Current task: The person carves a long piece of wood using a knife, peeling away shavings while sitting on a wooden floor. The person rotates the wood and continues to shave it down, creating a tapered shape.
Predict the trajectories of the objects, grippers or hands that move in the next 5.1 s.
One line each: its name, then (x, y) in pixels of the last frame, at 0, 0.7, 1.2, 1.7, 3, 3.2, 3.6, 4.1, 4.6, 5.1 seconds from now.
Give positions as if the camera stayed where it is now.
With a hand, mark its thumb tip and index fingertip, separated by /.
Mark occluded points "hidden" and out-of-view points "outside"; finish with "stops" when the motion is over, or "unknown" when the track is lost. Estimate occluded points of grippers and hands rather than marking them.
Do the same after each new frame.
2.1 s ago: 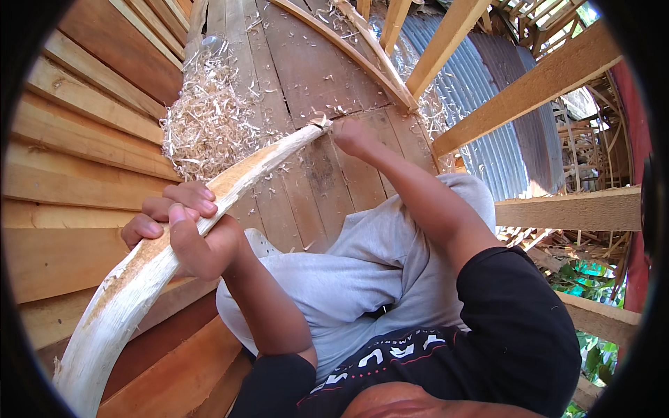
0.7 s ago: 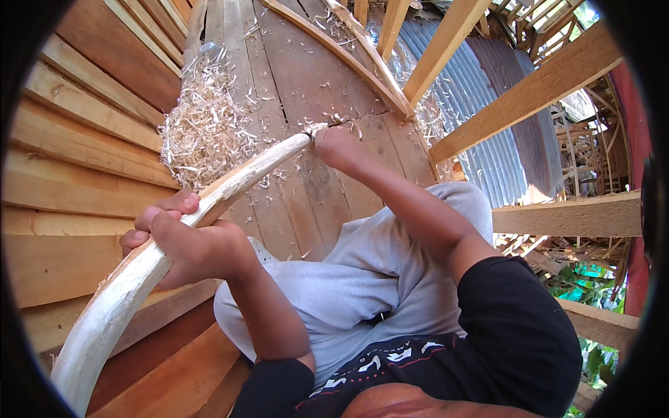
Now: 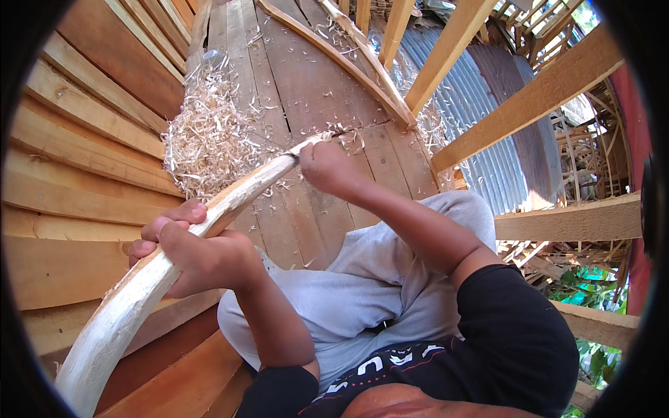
long pale tapered wooden stick: (212, 215) (228, 205) (228, 207) (215, 214) (226, 207) stops
carving knife with dark handle: (296, 157) (335, 137) (345, 134) (300, 155) (328, 139) (330, 140) (348, 113) (341, 130) (330, 137) (341, 124)
left hand: (161, 217)/(145, 236) (176, 217)/(167, 233) (175, 217)/(150, 231) (168, 217)/(141, 236) (175, 221)/(152, 239) (176, 217)/(154, 239) (175, 211)/(158, 232) (173, 211)/(159, 235) (174, 221)/(151, 241) (173, 214)/(153, 235)
right hand: (310, 150)/(315, 164) (340, 140)/(343, 150) (357, 135)/(362, 141) (317, 147)/(318, 157) (337, 146)/(342, 147) (341, 141)/(345, 146) (348, 116)/(353, 127) (345, 136)/(344, 144) (329, 135)/(341, 151) (341, 120)/(350, 133)

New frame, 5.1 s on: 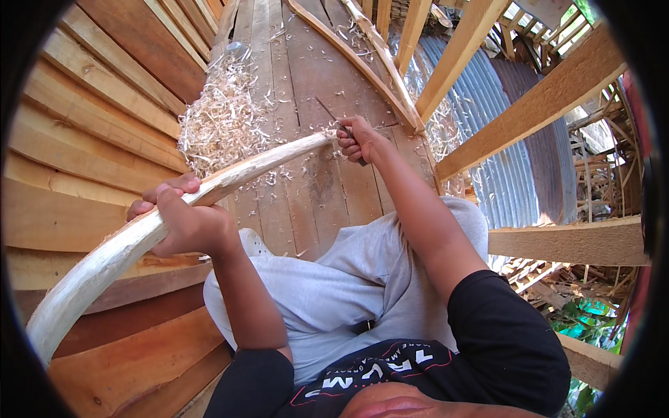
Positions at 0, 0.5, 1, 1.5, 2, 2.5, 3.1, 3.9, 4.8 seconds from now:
long pale tapered wooden stick: (209, 188) (208, 189) (210, 188) (209, 187) (210, 187) (210, 188) (208, 201) (171, 243) (163, 244)
carving knife with dark handle: (337, 122) (330, 108) (325, 132) (338, 135) (399, 107) (380, 111) (389, 120) stops
left hand: (165, 185)/(146, 201) (167, 184)/(150, 202) (167, 183)/(150, 200) (166, 182)/(149, 201) (166, 183)/(148, 199) (167, 182)/(149, 199) (162, 198)/(135, 214) (125, 225)/(104, 235) (126, 226)/(100, 228)
right hand: (340, 120)/(348, 133) (335, 113)/(334, 121) (327, 131)/(334, 145) (340, 133)/(342, 141) (392, 108)/(388, 111) (373, 131)/(378, 120) (347, 146)/(346, 130) (296, 110)/(295, 93) (351, 128)/(368, 113)

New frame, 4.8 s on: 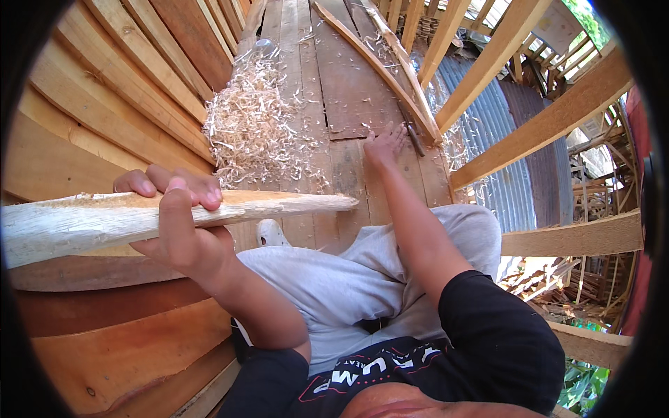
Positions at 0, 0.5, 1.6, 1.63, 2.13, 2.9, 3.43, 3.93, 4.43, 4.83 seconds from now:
long pale tapered wooden stick: (222, 207) (216, 170) (233, 127) (232, 126) (248, 114) (254, 104) (265, 92) (252, 98) (199, 136) (205, 155)
left hand: (179, 181)/(142, 179) (181, 117)/(131, 140) (261, 365)/(243, 347) (261, 365)/(243, 348) (260, 366)/(237, 352) (263, 359)/(237, 346) (264, 357)/(237, 346) (244, 351)/(207, 348) (167, 103)/(166, 99) (154, 112)/(162, 120)
right hand: (374, 134)/(391, 122) (314, 152)/(302, 169) (310, 151)/(313, 174) (311, 150)/(313, 174) (323, 145)/(315, 169) (323, 147)/(315, 164) (328, 145)/(320, 160) (326, 148)/(319, 163) (313, 155)/(311, 176) (309, 164)/(307, 177)

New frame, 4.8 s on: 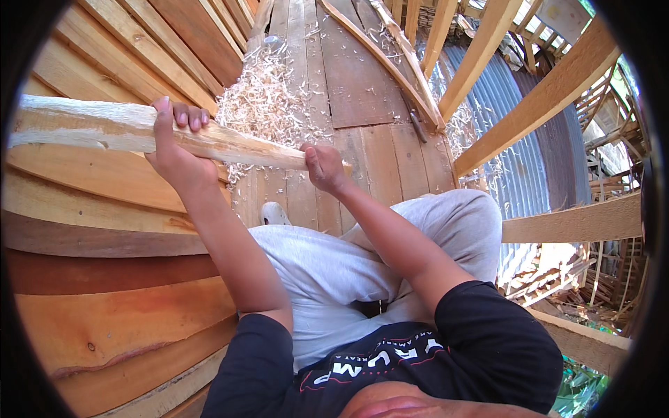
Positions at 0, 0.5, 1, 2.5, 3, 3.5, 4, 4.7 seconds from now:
long pale tapered wooden stick: (209, 140) (220, 132) (215, 135) (220, 145) (224, 147) (232, 141) (238, 151) (233, 134)
carving knife with dark handle: (413, 118) (413, 118) (413, 118) (413, 118) (413, 118) (413, 117) (373, 113) (332, 147)
left hand: (162, 104)/(169, 110) (173, 98)/(172, 102) (170, 99)/(171, 101) (173, 100)/(173, 106) (181, 95)/(181, 105) (176, 100)/(179, 108) (179, 135)/(178, 134) (192, 122)/(178, 98)
right hand: (308, 149)/(308, 161) (325, 154)/(331, 165) (335, 181)/(349, 186) (353, 182)/(358, 185) (374, 185)/(379, 185) (414, 129)/(417, 126) (379, 124)/(382, 121) (331, 156)/(336, 162)

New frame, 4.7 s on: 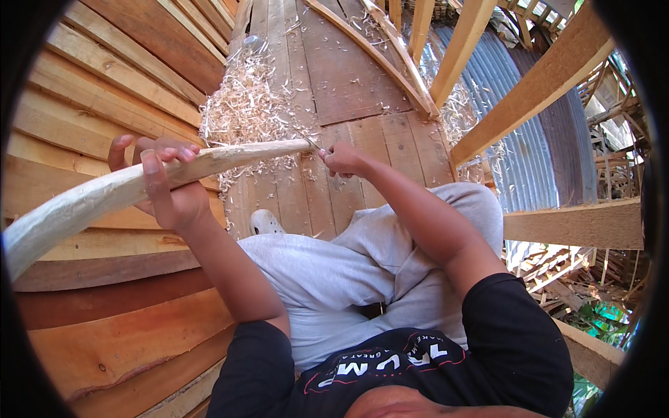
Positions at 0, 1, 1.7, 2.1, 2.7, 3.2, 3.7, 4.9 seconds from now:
carving knife with dark handle: (318, 148) (277, 154) (296, 147) (298, 147) (303, 145) (306, 146) (282, 153) (303, 142)
left hand: (149, 164)/(136, 138) (125, 183)/(136, 164) (123, 180)/(137, 166) (127, 181)/(138, 167) (128, 183)/(138, 167) (129, 180)/(141, 164) (125, 185)/(136, 170) unknown
right hand: (318, 157)/(325, 163) (296, 149)/(302, 162) (303, 149)/(309, 159) (305, 148)/(310, 159) (306, 143)/(312, 157) (311, 144)/(315, 153) (304, 147)/(311, 155) (318, 140)/(326, 150)

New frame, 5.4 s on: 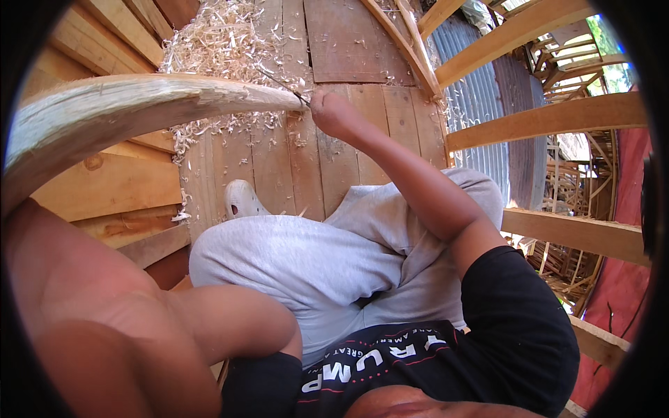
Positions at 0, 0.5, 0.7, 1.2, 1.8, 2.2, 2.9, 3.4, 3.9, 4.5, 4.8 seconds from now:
long pale tapered wooden stick: hidden (196, 90) (190, 107) (198, 100) (188, 108) (189, 109) (192, 107) (201, 108) (201, 103) (199, 103) (196, 106)
carving knife with dark handle: (300, 96) (306, 100) (304, 104) (301, 103) (266, 112) (262, 113) (287, 106) (299, 99) (306, 98) (301, 97) (300, 97)
right hand: (318, 94)/(323, 112) (315, 97)/(323, 110) (315, 105)/(319, 113) (318, 99)/(317, 116) (286, 105)/(291, 124) (295, 98)/(298, 121) (301, 101)/(305, 119) (317, 89)/(325, 107) (316, 95)/(315, 117) (302, 100)/(314, 122) (303, 94)/(320, 117)

